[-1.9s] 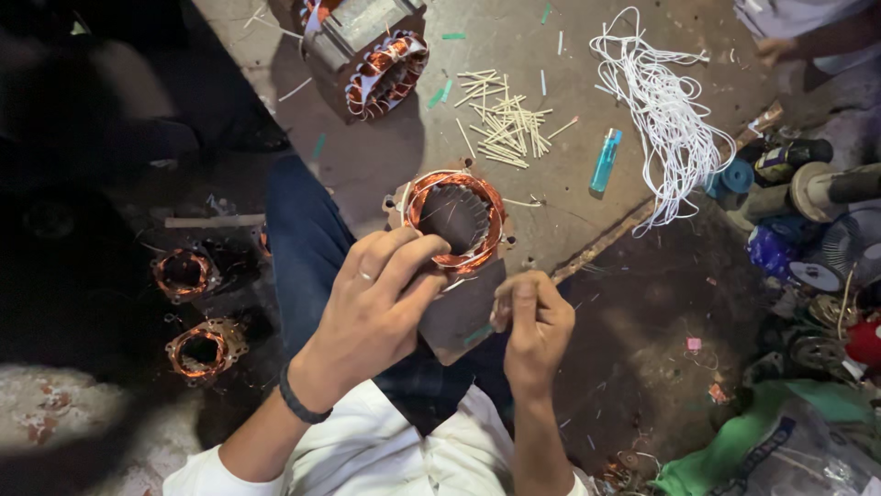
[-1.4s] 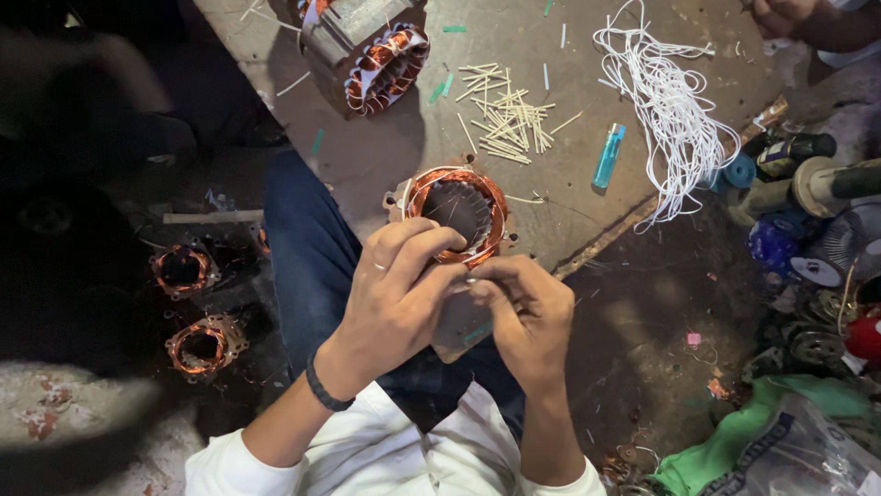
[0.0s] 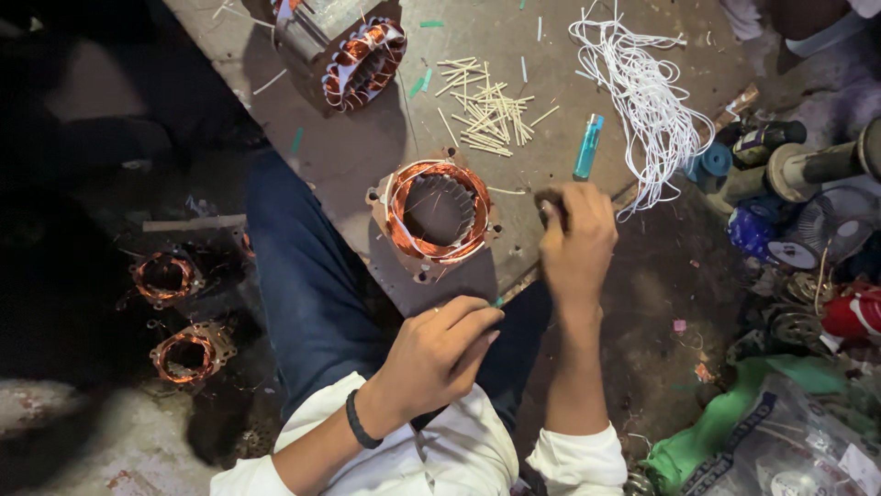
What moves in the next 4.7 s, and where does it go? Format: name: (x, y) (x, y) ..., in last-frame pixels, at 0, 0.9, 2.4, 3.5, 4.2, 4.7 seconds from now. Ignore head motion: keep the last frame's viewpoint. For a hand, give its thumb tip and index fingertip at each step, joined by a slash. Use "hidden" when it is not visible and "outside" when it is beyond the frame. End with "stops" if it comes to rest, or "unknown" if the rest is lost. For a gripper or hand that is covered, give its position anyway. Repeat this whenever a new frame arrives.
thin copper wire: hidden (544, 214) (468, 328) (461, 334) (463, 342) (458, 347)
left hand: (491, 339)/(496, 317) (498, 337)/(502, 317) (455, 324)/(456, 329) (449, 317)/(453, 317) (449, 314)/(452, 315) (444, 315)/(448, 312)
right hand: (547, 204)/(550, 197) (541, 220)/(534, 194) (481, 313)/(483, 327) (488, 319)/(496, 370) (487, 318)/(493, 370) (483, 326)/(482, 361)

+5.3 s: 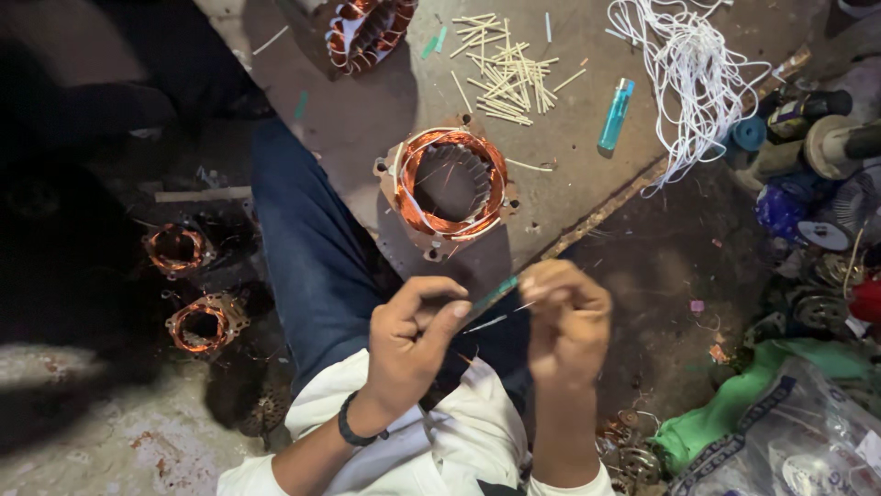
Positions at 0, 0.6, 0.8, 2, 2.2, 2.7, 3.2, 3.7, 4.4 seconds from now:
thin copper wire: (489, 321) (466, 326) (463, 313) (442, 290) (452, 291) (449, 290) (451, 287) (466, 287) (460, 285)
left hand: (461, 307)/(458, 297) (451, 311)/(453, 299) (452, 324)/(451, 318) (416, 306)/(414, 293) (424, 304)/(422, 293) (427, 301)/(426, 288) (429, 297)/(427, 284) (442, 299)/(443, 284) (444, 297)/(443, 284)
right hand: (553, 288)/(541, 294) (497, 316)/(488, 305) (488, 296)/(477, 297) (479, 289)/(469, 278) (488, 288)/(481, 283) (474, 280)/(467, 277) (483, 292)/(472, 283) (490, 294)/(495, 276) (471, 278)/(484, 275)

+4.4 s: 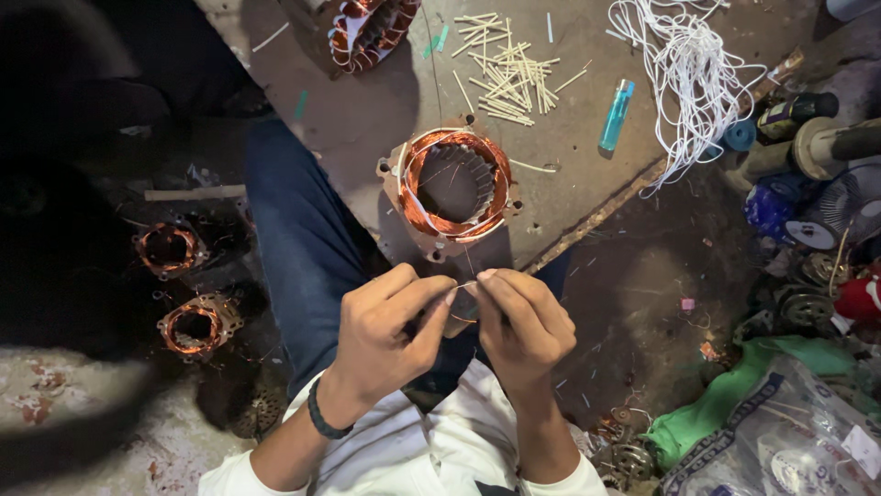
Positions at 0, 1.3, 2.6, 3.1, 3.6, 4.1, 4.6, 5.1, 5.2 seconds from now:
left hand: (449, 296)/(449, 283) (449, 294)/(451, 282) (444, 302)/(446, 288) (444, 304)/(445, 289) (441, 304)/(442, 292) (439, 309)/(441, 293) (440, 311)/(442, 297) (442, 314)/(444, 300) (444, 316)/(443, 304)
right hand: (475, 277)/(489, 274) (471, 278)/(488, 276) (498, 279)/(483, 280) (476, 284)/(484, 275) (474, 282)/(481, 279) (476, 284)/(477, 289) (480, 289)/(492, 278) (482, 286)/(472, 288) (488, 286)/(475, 285)

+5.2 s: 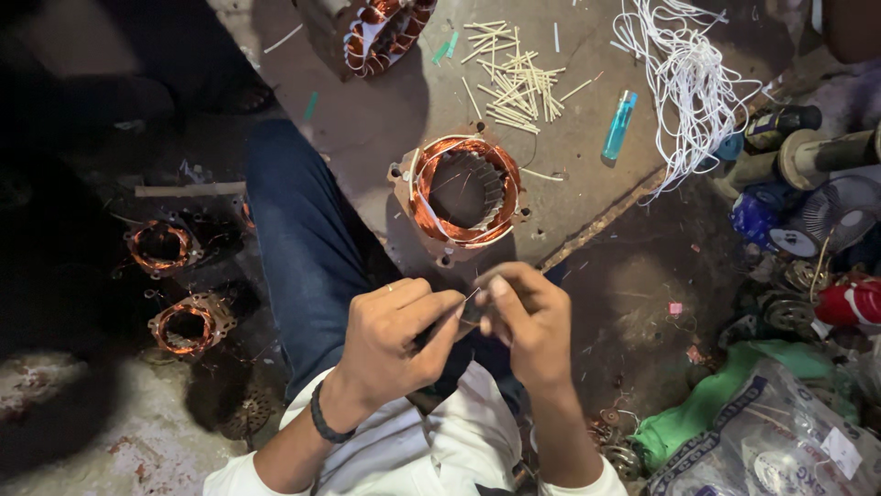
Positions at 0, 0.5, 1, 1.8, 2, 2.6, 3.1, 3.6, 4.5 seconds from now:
right hand: (496, 285)/(483, 283) (488, 287)/(481, 291) (485, 294)/(503, 284) (490, 290)/(503, 283) (493, 288)/(491, 289) (496, 282)/(509, 277) (505, 277)/(494, 298) (503, 278)/(491, 282) (509, 269)/(496, 289)

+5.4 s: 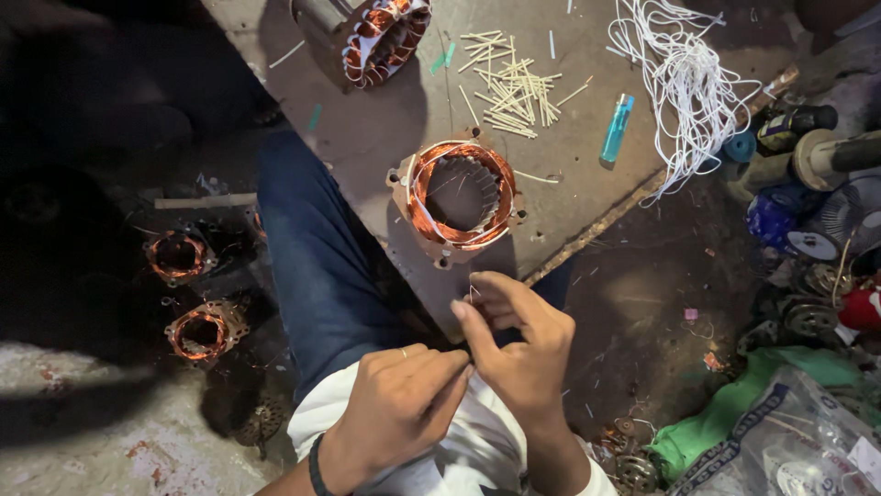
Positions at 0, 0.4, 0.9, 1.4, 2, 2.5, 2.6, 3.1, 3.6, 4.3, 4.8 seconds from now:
thin copper wire: (471, 310) (486, 291) (495, 312) (509, 322) (509, 319) (518, 344) (517, 344) (512, 327) (505, 331) (510, 296) (514, 320)
left hand: (465, 377)/(464, 363) (466, 328)/(478, 298) (486, 341)/(501, 325) (534, 418)/(545, 399) (543, 435)/(557, 417) (471, 320)/(498, 308) (473, 311)/(500, 297) (484, 312)/(503, 289) (484, 312)/(498, 293) (470, 301)/(499, 271) (475, 304)/(498, 275)
right hand: (463, 303)/(479, 276) (492, 299)/(497, 291) (569, 180)/(573, 165) (519, 130)/(520, 111) (523, 135)/(520, 112) (527, 140)/(514, 113) (527, 143)/(511, 113) (531, 138)/(515, 112) (517, 127)/(523, 115) (525, 311)/(546, 273) (534, 344)/(533, 344)

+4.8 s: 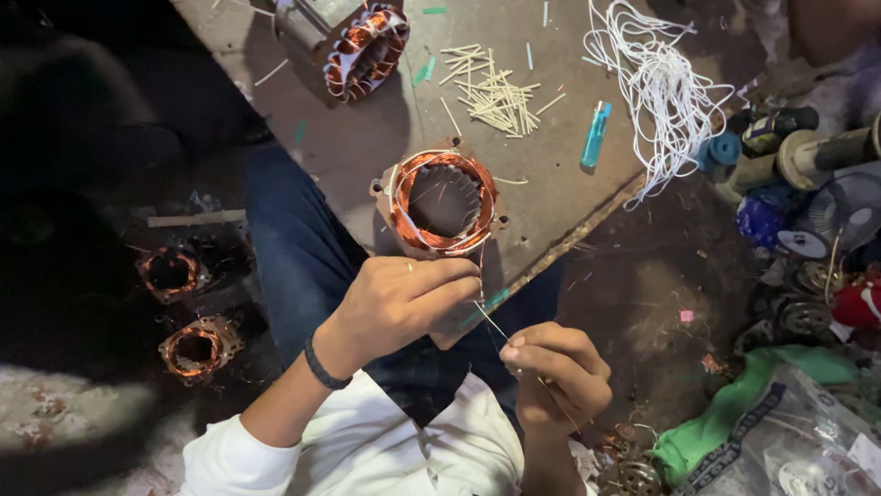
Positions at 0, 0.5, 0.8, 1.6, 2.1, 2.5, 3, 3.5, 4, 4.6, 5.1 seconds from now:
thin copper wire: (493, 322) (489, 340) (487, 337) (497, 321) (502, 323) (502, 323) (500, 322) (507, 314) (518, 321) (514, 319) (486, 333)
cream insulating sleeve: (491, 320) hidden hidden (603, 384) (585, 401) (581, 391) (576, 385) (554, 381) (533, 373) (501, 338) (474, 307)
left hand: (455, 308)/(474, 279) (476, 291)/(469, 280) (466, 290)/(465, 269) (512, 394)/(528, 379) (525, 376)/(528, 362) (522, 373)/(524, 358) (518, 369)/(523, 356) (520, 369)/(533, 335) (513, 366)/(502, 343) (508, 397)/(511, 360) (508, 450)/(523, 426)
right hand: (514, 347)/(511, 346) (500, 376)/(506, 382) (495, 390)/(505, 382) (595, 386)/(603, 377) (580, 392)/(586, 387) (573, 384)/(582, 380) (567, 374)/(575, 373) (550, 373)/(558, 370) (533, 370)/(539, 364) (487, 389)/(510, 356) (472, 314)/(481, 305)

